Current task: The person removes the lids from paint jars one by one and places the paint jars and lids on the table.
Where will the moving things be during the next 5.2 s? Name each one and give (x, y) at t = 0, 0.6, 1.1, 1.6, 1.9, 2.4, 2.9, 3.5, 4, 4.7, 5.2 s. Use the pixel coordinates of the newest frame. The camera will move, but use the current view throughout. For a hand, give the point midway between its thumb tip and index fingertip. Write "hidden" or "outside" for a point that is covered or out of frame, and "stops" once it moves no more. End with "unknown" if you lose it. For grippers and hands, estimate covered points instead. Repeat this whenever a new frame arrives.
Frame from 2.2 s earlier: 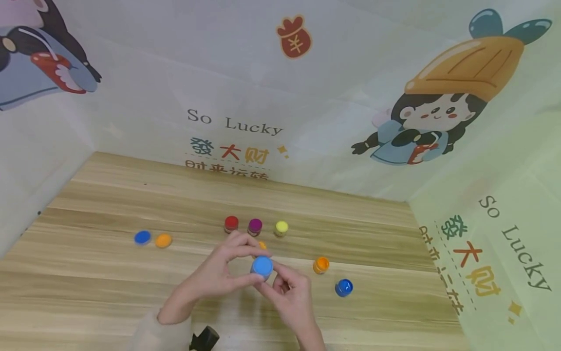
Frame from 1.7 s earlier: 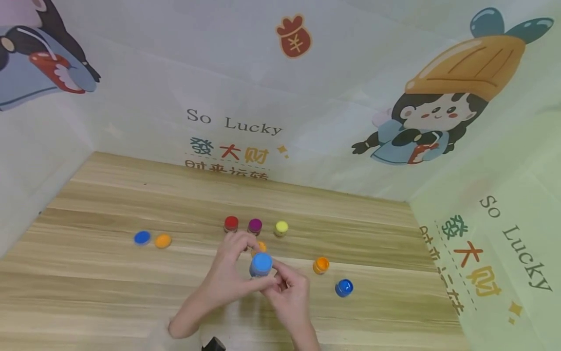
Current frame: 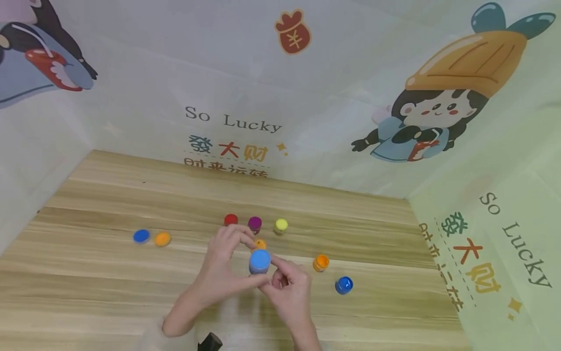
light blue jar lid: (259, 259) (259, 259) (260, 259) (259, 259) (258, 260) (247, 250) (214, 237) (194, 233) (184, 242) (182, 249) (184, 249)
light blue paint jar: (259, 266) (258, 266) (259, 266) (259, 266) (258, 266) (265, 263) (276, 260) stops
left hand: (260, 256) (262, 254) (262, 253) (260, 255) (258, 257) (249, 246) (216, 235) (197, 232) (188, 236) (184, 242) (191, 237)
right hand: (253, 258) (253, 258) (252, 258) (252, 258) (251, 259) (256, 258) (267, 255) stops

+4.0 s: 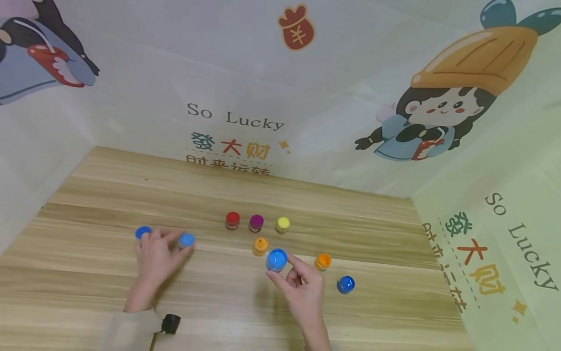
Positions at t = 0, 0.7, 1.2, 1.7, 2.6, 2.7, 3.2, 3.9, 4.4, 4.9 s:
light blue paint jar: (276, 260) (277, 260) (280, 260) (303, 264) (321, 284) (321, 289) (321, 295) stops
left hand: (190, 234) (186, 239) (193, 234) (214, 233) (239, 233) (241, 233) (248, 233) (256, 235) stops
right hand: (267, 255) (267, 255) (270, 255) (291, 260) (308, 279) (309, 283) (309, 289) (309, 291) (313, 284) (301, 276)

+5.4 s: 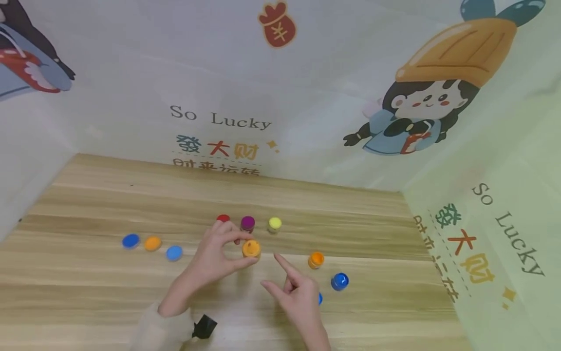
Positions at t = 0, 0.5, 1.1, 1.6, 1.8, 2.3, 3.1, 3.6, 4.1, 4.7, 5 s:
yellow-orange jar lid with dark smudge: (252, 248) (250, 255) (250, 267) (250, 263) (250, 259) (251, 257) (250, 262) (250, 261) (249, 262) (247, 265) (246, 268)
yellow-orange paint jar: (252, 253) (250, 260) (250, 272) (251, 269) (250, 266) (251, 264) (250, 269) (249, 269) (249, 268) (247, 272) (246, 274)
left hand: (251, 245) (251, 253) (251, 262) (252, 259) (252, 257) (252, 253) (252, 257) (253, 257) (250, 259) (248, 262) (246, 263)
right hand: (263, 262) (248, 263) (243, 263) (244, 259) (244, 258) (245, 255) (242, 261) (243, 262) (243, 262) (241, 264) (239, 265)

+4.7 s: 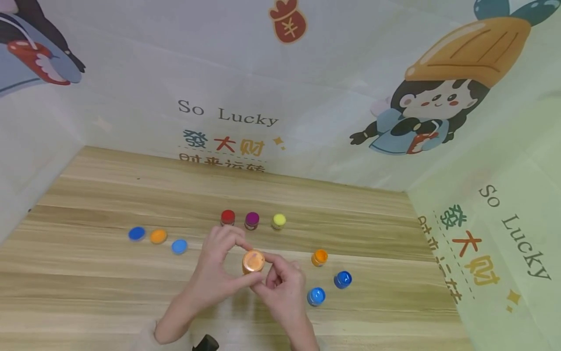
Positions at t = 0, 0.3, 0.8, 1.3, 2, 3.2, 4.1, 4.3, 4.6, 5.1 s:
yellow-orange jar lid with dark smudge: (253, 260) (252, 263) (252, 262) (252, 262) (250, 262) (248, 263) (245, 266) (245, 263) (248, 259) (215, 247)
left hand: (254, 258) (251, 258) (253, 258) (252, 258) (252, 256) (249, 259) (247, 262) (247, 261) (249, 256) (219, 244)

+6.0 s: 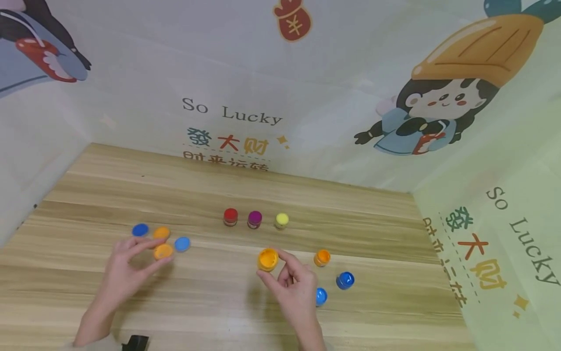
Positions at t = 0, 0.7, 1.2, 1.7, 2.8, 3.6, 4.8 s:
yellow-orange jar lid with dark smudge: (163, 252) (158, 262) stops
yellow-orange paint jar: (267, 260) (267, 260) (271, 261) (294, 267) (347, 301) (342, 308) hidden
red paint jar with red lid: (231, 215) (231, 215) (231, 215) (231, 215) (231, 215) (232, 216) (239, 227)
left hand: (169, 248) (166, 256) (167, 257) (179, 243) (225, 213) (230, 212) (238, 225)
right hand: (258, 253) (258, 254) (262, 253) (283, 261) (334, 293) (332, 299) (305, 275)

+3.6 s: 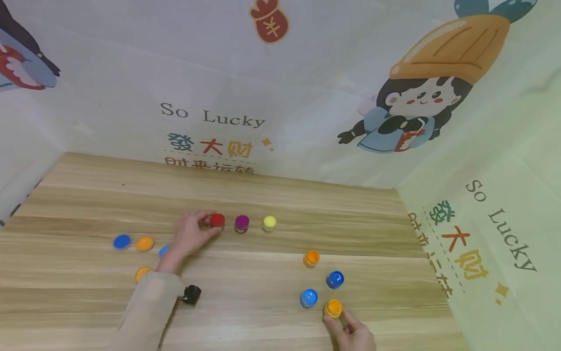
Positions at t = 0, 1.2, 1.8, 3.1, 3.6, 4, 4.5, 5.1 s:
red paint jar with red lid: (216, 221) (223, 233) (249, 271) (253, 280) (254, 276) (252, 269) (248, 264) (244, 258)
left hand: (216, 217) (224, 231) (251, 268) (257, 274) (258, 268) (256, 262) (251, 257) (247, 254)
right hand: (323, 300) (294, 278) (255, 275) (249, 273) (249, 270) (248, 264) (245, 261) (241, 256)

